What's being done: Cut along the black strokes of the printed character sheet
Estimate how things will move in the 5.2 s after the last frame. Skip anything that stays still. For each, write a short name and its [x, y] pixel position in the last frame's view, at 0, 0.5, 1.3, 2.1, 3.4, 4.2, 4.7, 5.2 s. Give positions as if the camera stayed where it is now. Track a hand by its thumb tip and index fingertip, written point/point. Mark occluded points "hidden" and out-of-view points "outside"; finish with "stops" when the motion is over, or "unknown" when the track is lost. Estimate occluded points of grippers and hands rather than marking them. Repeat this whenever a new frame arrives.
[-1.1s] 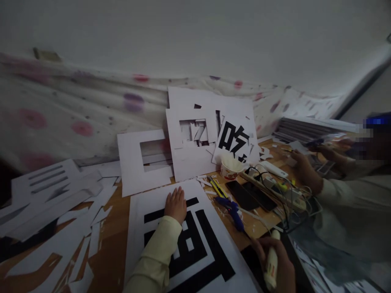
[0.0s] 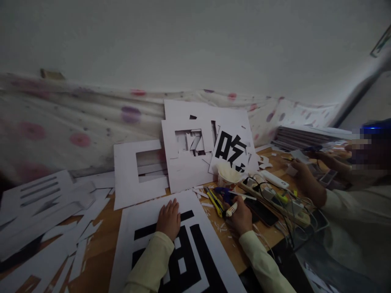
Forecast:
cream multicolor ballpoint pen: [233, 208] [263, 250] [197, 199] [192, 200] [195, 197] [197, 197] stops
right hand: [226, 203]/[231, 204] [249, 225]/[251, 231] [186, 200]/[192, 204] [181, 204]/[188, 207] [185, 204]/[189, 206] [187, 203]/[192, 206] stops

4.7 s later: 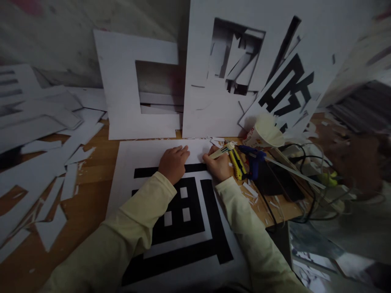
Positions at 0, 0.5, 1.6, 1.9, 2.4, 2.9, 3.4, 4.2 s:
left hand: [180, 160]/[189, 153] [180, 160]/[189, 153] [181, 158]/[189, 153] [180, 159]/[189, 153] [180, 159]/[189, 153] [184, 159]/[190, 153] [196, 162]/[202, 163] [197, 161]/[204, 164]

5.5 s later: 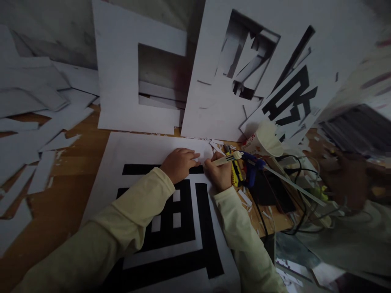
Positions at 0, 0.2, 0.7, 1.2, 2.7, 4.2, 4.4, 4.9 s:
left hand: [194, 162]/[200, 164] [194, 162]/[200, 164] [193, 163]/[201, 165] [193, 163]/[201, 165] [193, 163]/[201, 165] [198, 171]/[200, 165] stops

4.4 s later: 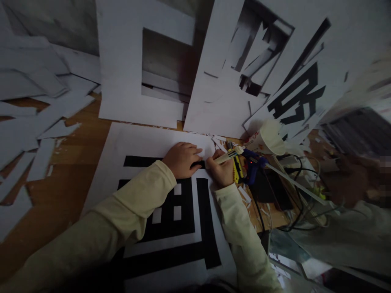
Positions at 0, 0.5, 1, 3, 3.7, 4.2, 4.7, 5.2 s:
cream multicolor ballpoint pen: [227, 156] [227, 156] [227, 156] [230, 154] [229, 154] [151, 143] [146, 144] [146, 144]
left hand: [200, 166]/[202, 161] [200, 166]/[202, 160] [200, 166]/[202, 160] [196, 159]/[202, 157] [131, 178]/[137, 147] [132, 178]/[137, 148] [128, 173]/[133, 148] [129, 173]/[133, 148]
right hand: [209, 159]/[215, 164] [209, 159]/[214, 164] [209, 159]/[215, 164] [221, 140]/[217, 150] [211, 140]/[214, 150] [123, 137]/[139, 148] [126, 142]/[135, 151] [125, 143]/[134, 152]

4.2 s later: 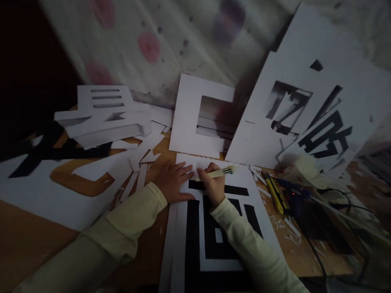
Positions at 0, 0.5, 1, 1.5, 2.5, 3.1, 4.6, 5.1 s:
cream multicolor ballpoint pen: [219, 173] [210, 173] [210, 173] [209, 174] [209, 176] [209, 174] [210, 176] [210, 177]
right hand: [198, 167]/[208, 176] [193, 170]/[201, 177] [193, 171]/[200, 178] [192, 173]/[200, 180] [192, 177]/[199, 183] [192, 174]/[200, 181] [192, 177]/[200, 183] [191, 178]/[200, 184]

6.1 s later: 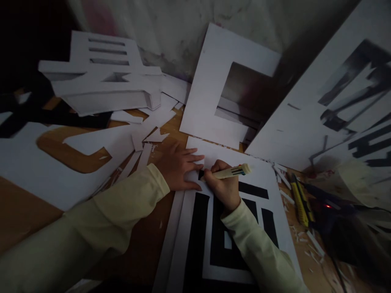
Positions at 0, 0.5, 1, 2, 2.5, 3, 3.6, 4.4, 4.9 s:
left hand: [200, 191]/[203, 169] [199, 190]/[202, 170] [200, 190]/[203, 169] [200, 190]/[202, 169] [200, 190]/[203, 169] [199, 190]/[202, 168] [199, 190]/[202, 169] [199, 190]/[202, 171] [199, 188]/[200, 178]

